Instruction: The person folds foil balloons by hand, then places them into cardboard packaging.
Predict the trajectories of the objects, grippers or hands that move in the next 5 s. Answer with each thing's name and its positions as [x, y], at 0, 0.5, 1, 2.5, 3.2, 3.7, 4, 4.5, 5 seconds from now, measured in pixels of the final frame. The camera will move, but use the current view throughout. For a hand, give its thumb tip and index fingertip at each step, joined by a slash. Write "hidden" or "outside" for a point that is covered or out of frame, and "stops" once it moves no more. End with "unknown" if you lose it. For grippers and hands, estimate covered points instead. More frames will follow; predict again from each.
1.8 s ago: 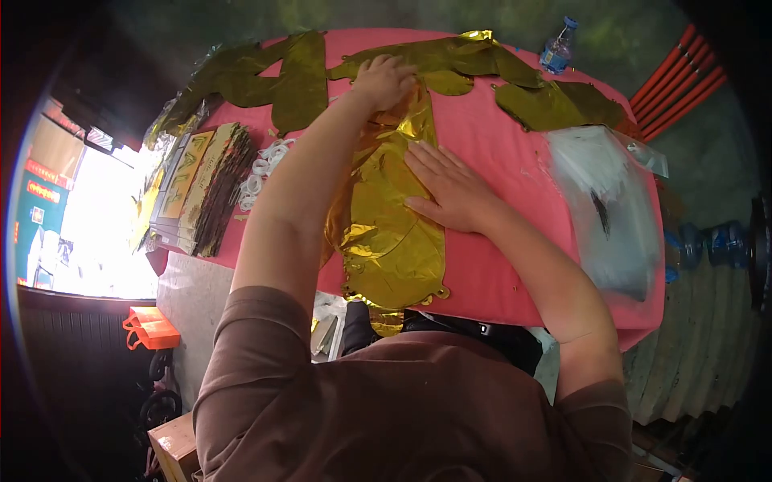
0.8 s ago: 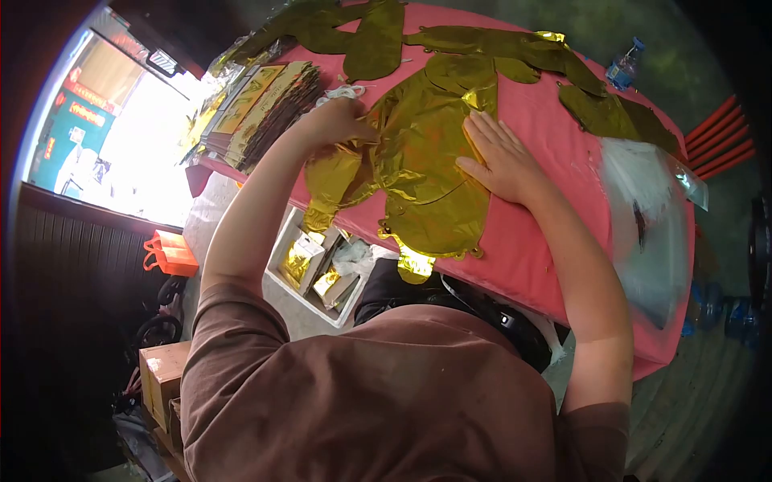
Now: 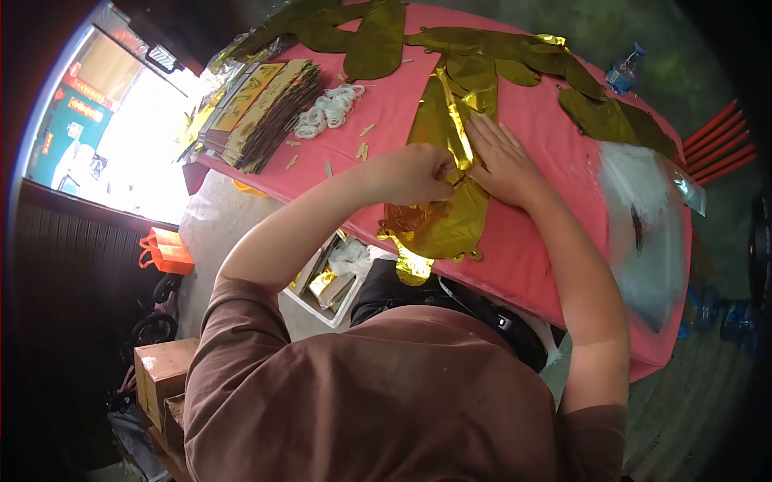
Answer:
gold foil balloon: [446, 163] [443, 167] hidden [440, 181] [446, 204] [444, 204] [466, 152] [455, 141] [460, 140]
left hand: [446, 194]/[441, 176] [435, 139]/[431, 101] unknown
right hand: [464, 164]/[472, 120] [472, 158]/[471, 119] [531, 115]/[527, 107] [448, 204]/[445, 155] [467, 234]/[452, 192] [473, 244]/[452, 224] [479, 184]/[475, 180] [488, 157]/[492, 170] [494, 152]/[492, 165]

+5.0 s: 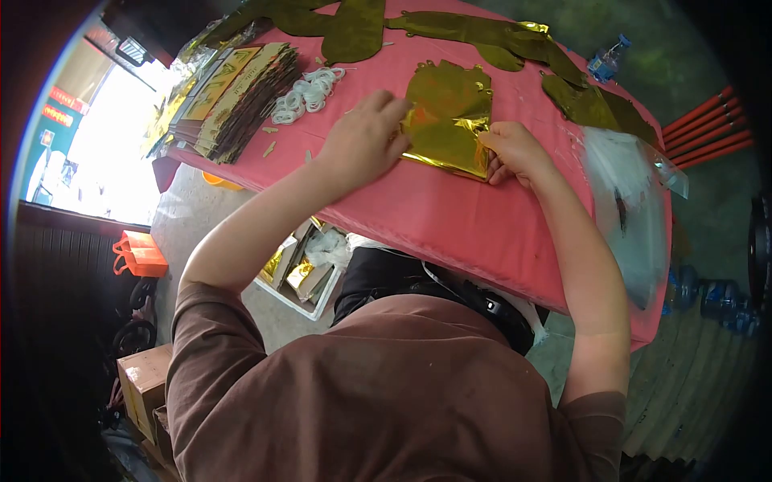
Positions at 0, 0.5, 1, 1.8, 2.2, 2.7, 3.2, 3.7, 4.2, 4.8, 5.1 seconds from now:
gold foil balloon: [448, 123] [447, 120] [445, 114] [441, 118] [452, 110] [444, 116] [443, 114] [454, 134] [463, 159] [458, 171] [459, 169]
left hand: [411, 141]/[406, 115] [435, 188]/[450, 153] [435, 184]/[450, 153] [392, 146]/[378, 139] [434, 147]/[444, 111] [422, 96]/[407, 68] [426, 91]/[413, 84] [418, 104]/[419, 97] [438, 129]/[432, 121] [430, 136]/[427, 126] [427, 145]/[422, 136]
right hand: [481, 135]/[478, 148] [487, 131]/[485, 138] [460, 163]/[458, 125] unknown

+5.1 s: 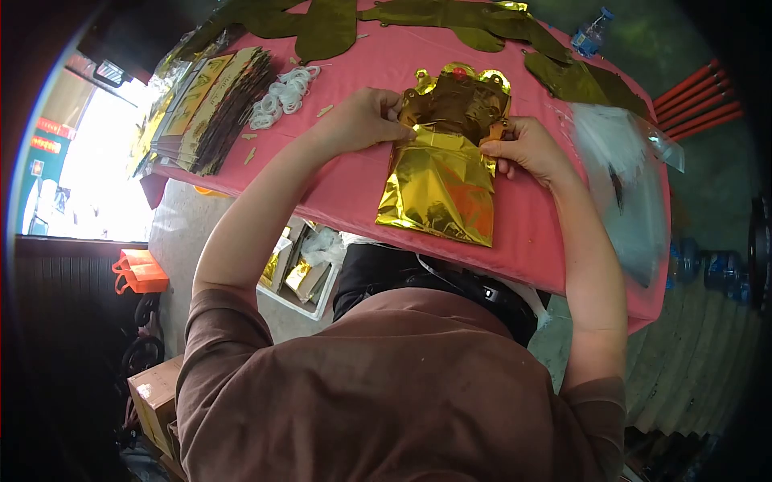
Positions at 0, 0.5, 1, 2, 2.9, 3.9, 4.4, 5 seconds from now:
gold foil balloon: [444, 157] [441, 188] [443, 192] [424, 189] [453, 200] [465, 197] stops
left hand: [407, 135]/[402, 127] [392, 148]/[406, 135] [394, 183]/[413, 169] [391, 210]/[406, 173] [442, 199]/[470, 152] unknown
right hand: [483, 147]/[483, 145] [490, 164]/[492, 160] [493, 173]/[487, 164] [448, 202]/[448, 150] [482, 184]/[477, 158] [504, 195]/[506, 189] [497, 188]/[501, 174] [495, 193]/[500, 189]

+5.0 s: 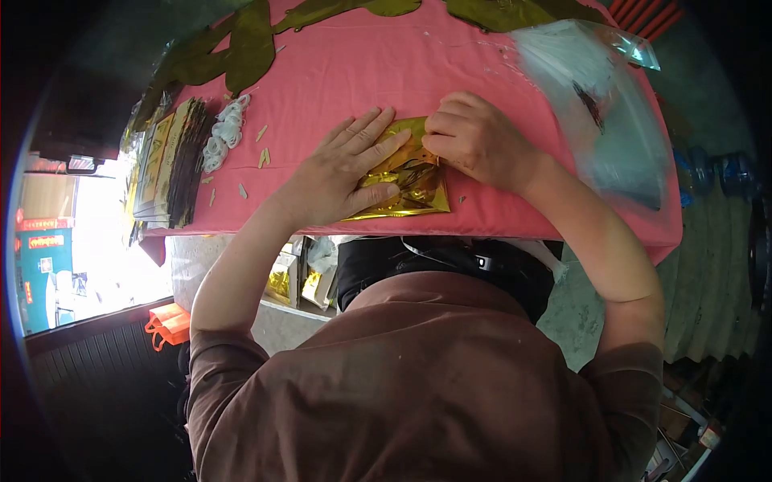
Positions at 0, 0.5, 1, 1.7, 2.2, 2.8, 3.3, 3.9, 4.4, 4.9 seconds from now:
gold foil balloon: [408, 171] [403, 169] [390, 173] [373, 179] [370, 175] [352, 108] [373, 99] [385, 105] [386, 108] [388, 111]
cardboard backing card: hidden hidden hidden hidden hidden hidden hidden [164, 152] [167, 135] [140, 145]
right hand: [438, 153]/[442, 147] [444, 168]/[436, 147] [449, 143]/[433, 129] [394, 183]/[393, 120] [391, 186]/[393, 120] [466, 72]/[412, 84] [420, 82]/[405, 82] [432, 85]/[423, 90] unknown

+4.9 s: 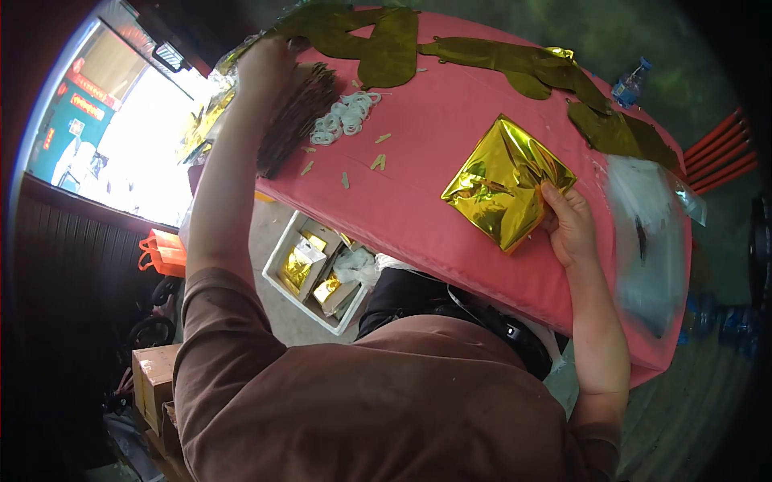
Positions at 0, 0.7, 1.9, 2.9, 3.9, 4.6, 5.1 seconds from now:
gold foil balloon: [507, 183] [550, 158] [569, 151] [569, 150] [499, 181] [495, 182] [492, 183]
cardboard backing card: [256, 75] [454, 169] [484, 191] stops
white ribbon coil: hidden hidden [442, 171] [506, 184] hidden hidden hidden
white ribbon coil: hidden hidden [462, 138] [414, 127] stops
left hand: [290, 49]/[283, 49] [429, 99]/[424, 103] [456, 139]/[454, 139] [493, 188]/[499, 181] [501, 215]/[516, 176] [507, 216]/[517, 171] [471, 212]/[483, 158]
right hand: [549, 184]/[540, 185] [592, 176]/[582, 159] [606, 176]/[597, 157] [606, 174]/[600, 156] [516, 164]/[514, 170] [513, 188]/[520, 156] [502, 199]/[519, 157]

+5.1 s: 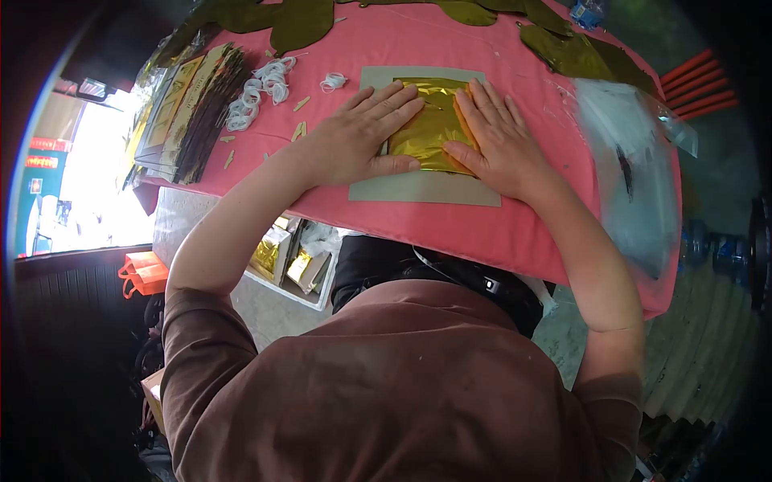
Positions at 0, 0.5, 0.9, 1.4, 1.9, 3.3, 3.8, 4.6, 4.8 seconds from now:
gold foil balloon: [434, 125] [438, 128] [445, 128] [449, 128] [495, 156] [485, 187] [480, 153] stops
cardboard backing card: [425, 137] [425, 137] [429, 138] [431, 136] [477, 161] stops
clear plastic bag: hidden hidden hidden hidden hidden hidden [651, 197] [674, 150] [512, 61]
left hand: [413, 165]/[417, 99] [445, 167]/[447, 107] [443, 169]/[447, 109] [443, 169]/[449, 110] [490, 199]/[501, 141] [539, 162]/[545, 155] [596, 177]/[596, 174] [618, 83]/[620, 76] [415, 71]/[415, 65]
right hand: [450, 143]/[464, 91] [448, 150]/[466, 90] [481, 182]/[484, 96] [514, 129]/[507, 97] [497, 140]/[499, 107] [485, 170]/[498, 120] [482, 164]/[492, 114] stops

